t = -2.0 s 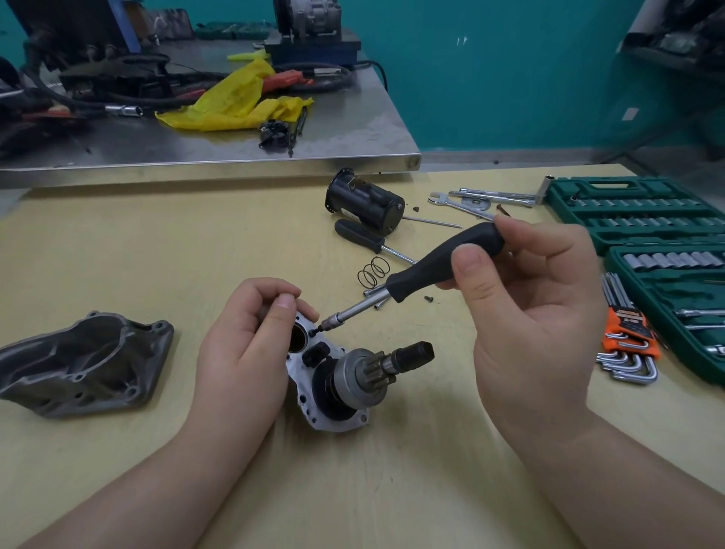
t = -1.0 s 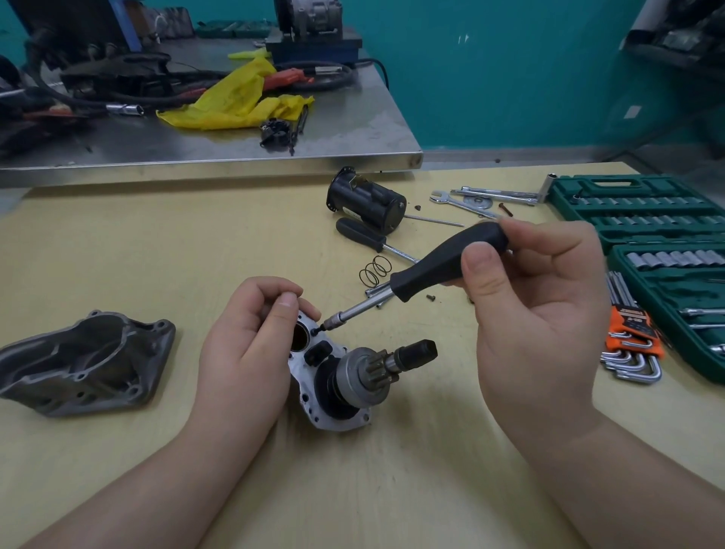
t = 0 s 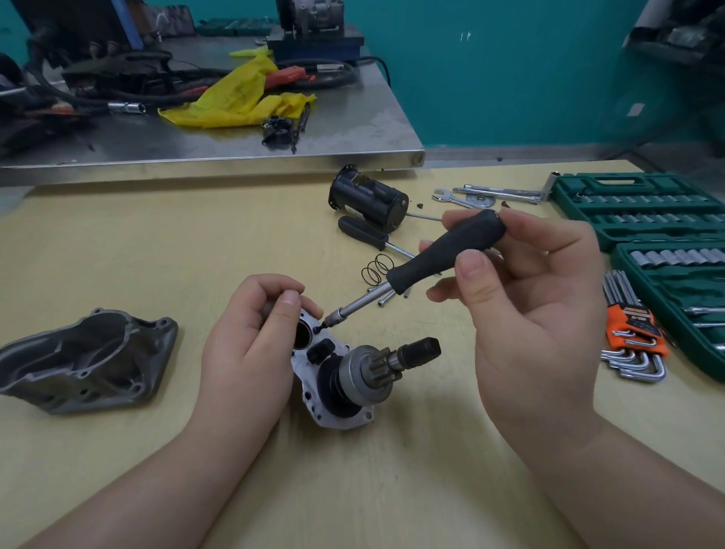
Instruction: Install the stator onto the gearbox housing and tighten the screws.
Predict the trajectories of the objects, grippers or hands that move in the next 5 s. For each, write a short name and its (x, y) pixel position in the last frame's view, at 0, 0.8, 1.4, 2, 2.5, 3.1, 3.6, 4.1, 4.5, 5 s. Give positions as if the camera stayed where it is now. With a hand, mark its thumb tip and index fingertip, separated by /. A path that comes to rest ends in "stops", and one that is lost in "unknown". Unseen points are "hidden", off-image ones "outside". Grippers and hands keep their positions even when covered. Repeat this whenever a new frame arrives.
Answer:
right hand: (465, 256)/(502, 227) (474, 255)/(507, 237) (479, 265)/(503, 232) (465, 264)/(505, 228) (456, 264)/(503, 230) (449, 263)/(488, 214) (455, 257)/(478, 205) (453, 257)/(487, 191) (443, 261)/(479, 208) (454, 255)/(483, 205)

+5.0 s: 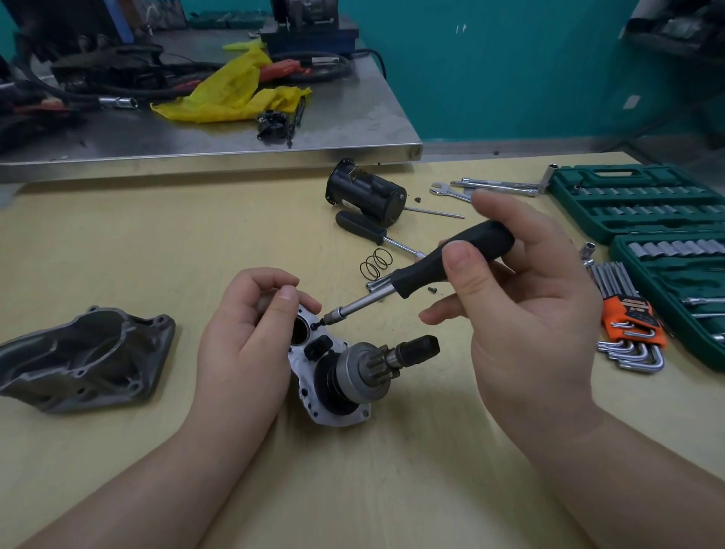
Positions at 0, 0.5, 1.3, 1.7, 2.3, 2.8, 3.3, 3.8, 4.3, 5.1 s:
gearbox housing assembly with pinion shaft: (339, 374) (339, 373) (339, 372) (340, 373) (340, 381) (340, 390) (341, 389) (342, 385) (344, 386) (343, 352)
black-handled bit screwdriver: (417, 275) (411, 271) (405, 267) (402, 272) (407, 278) (414, 295) (483, 263) (369, 306) (360, 300) (360, 300)
left hand: (284, 291)/(298, 288) (286, 288)/(299, 282) (284, 290)/(298, 287) (285, 291)/(299, 288) (291, 289)/(307, 287) (298, 292)/(309, 291) (319, 330)/(311, 329) (310, 329)/(305, 329) (285, 304)/(313, 320) (269, 308)/(294, 308)
right hand: (454, 247)/(483, 197) (448, 257)/(472, 192) (441, 271)/(469, 163) (427, 277)/(452, 169) (417, 283)/(450, 194) (412, 301)/(457, 245) (501, 234)/(543, 197) (400, 333)/(370, 321) (435, 288)/(429, 274) (433, 279)/(422, 282)

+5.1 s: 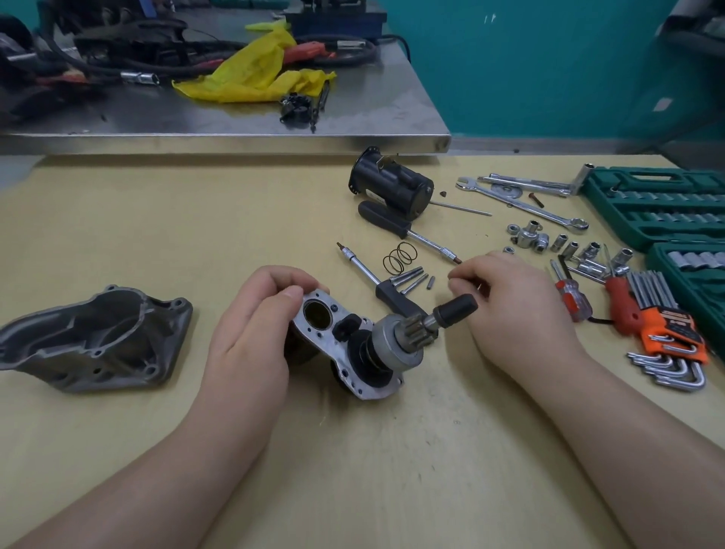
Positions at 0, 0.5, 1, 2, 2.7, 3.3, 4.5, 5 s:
gearbox housing assembly with pinion shaft: (368, 349) (377, 339) (366, 341) (373, 331) (390, 320) (394, 320) (401, 333) (400, 333)
black-handled bit screwdriver: (391, 295) (391, 295) (391, 295) (391, 295) (391, 295) (391, 295) (396, 293) (473, 230)
black coil spring: (400, 258) (400, 258) (400, 258) (400, 258) (400, 258) (400, 258) (400, 258) (431, 252)
left hand: (293, 298)/(320, 299) (301, 294)/(320, 284) (319, 300)/(340, 290) (387, 359)/(361, 303) (380, 353)/(375, 328) (384, 351)/(377, 330) (391, 354)/(385, 344) (392, 355)/(384, 339)
right hand: (460, 277)/(448, 280) (453, 287)/(460, 275) (388, 328)/(381, 325) (385, 334)/(378, 333) (397, 337)/(377, 324) (397, 338)/(378, 323) (429, 314)/(444, 320) (511, 229)/(509, 217)

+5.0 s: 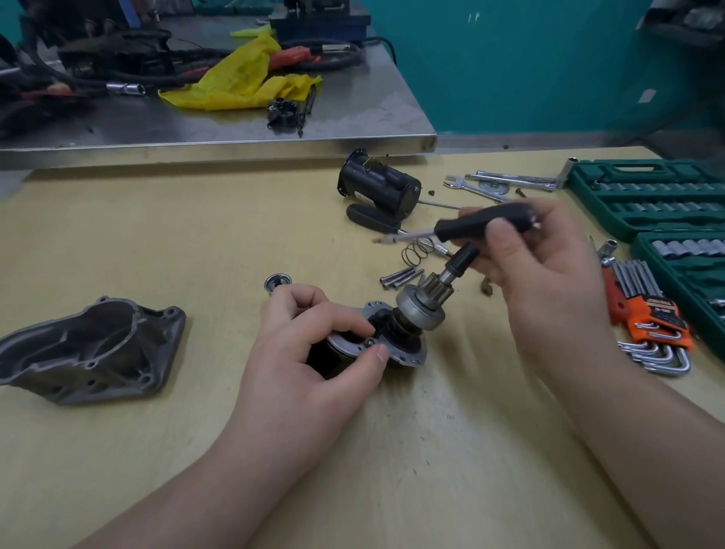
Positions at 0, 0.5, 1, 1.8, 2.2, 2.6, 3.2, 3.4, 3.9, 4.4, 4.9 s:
black-handled bit screwdriver: (459, 228) (501, 243) (484, 252) (479, 249) (480, 247) (479, 253) (465, 245) (461, 239) stops
black coil spring: (417, 251) (433, 253) stops
right hand: (495, 226)/(492, 214) (566, 192)/(574, 163) (542, 206)/(559, 172) (548, 196)/(564, 154) (548, 196)/(563, 155) (532, 188)/(564, 152) (493, 206)/(548, 144) (500, 217)/(534, 148) (497, 212)/(532, 139) (510, 206)/(531, 142) (520, 198)/(528, 140)

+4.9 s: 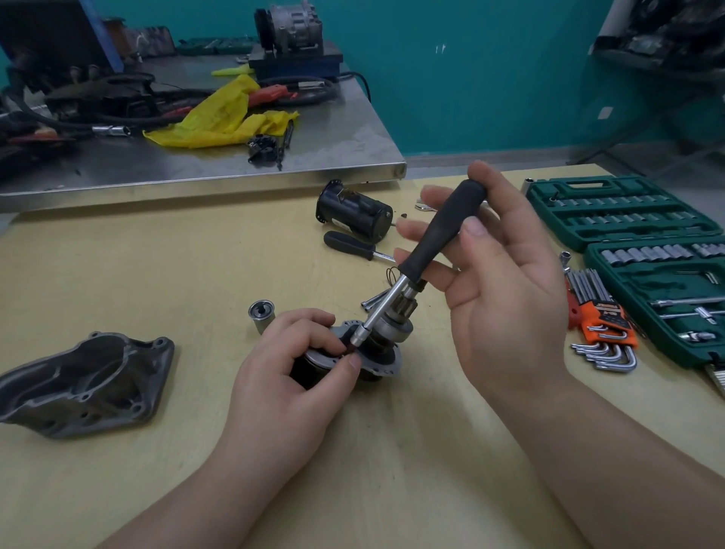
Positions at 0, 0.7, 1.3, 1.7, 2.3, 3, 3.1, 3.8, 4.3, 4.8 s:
left hand: (351, 363)/(344, 354) (351, 364)/(348, 356) (352, 362)/(355, 346) (354, 365)/(354, 346) (357, 367)/(353, 346) (364, 374)/(345, 349) (360, 373)/(343, 347) (364, 373)/(345, 355) stops
right hand: (464, 226)/(467, 177) (456, 225)/(465, 180) (448, 227)/(464, 181) (455, 227)/(461, 185) (448, 228)/(460, 178) (433, 222)/(467, 180) (437, 218)/(474, 184) (455, 226)/(461, 186) (458, 226)/(465, 190) (450, 226)/(458, 178)

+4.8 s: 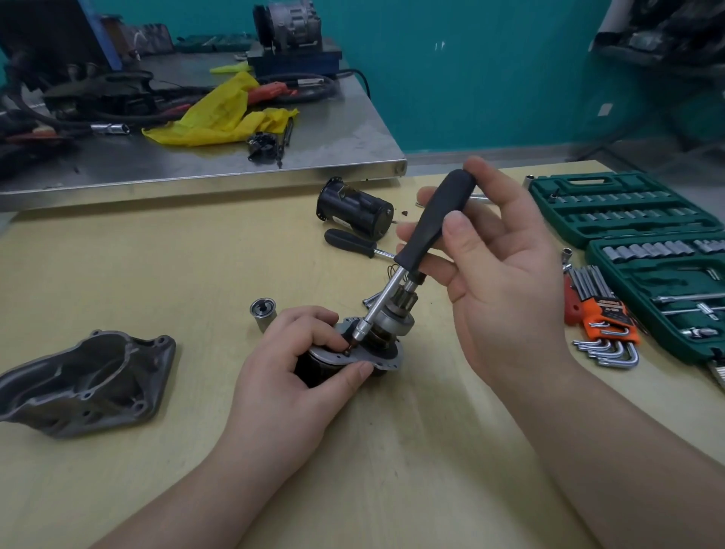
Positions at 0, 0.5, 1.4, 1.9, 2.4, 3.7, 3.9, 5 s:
right hand: (453, 222)/(461, 174) (455, 223)/(468, 186) (452, 220)/(467, 178) (453, 220)/(465, 178) (449, 219)/(460, 171) (447, 225)/(462, 176) (439, 219)/(466, 179) (438, 219)/(457, 174)

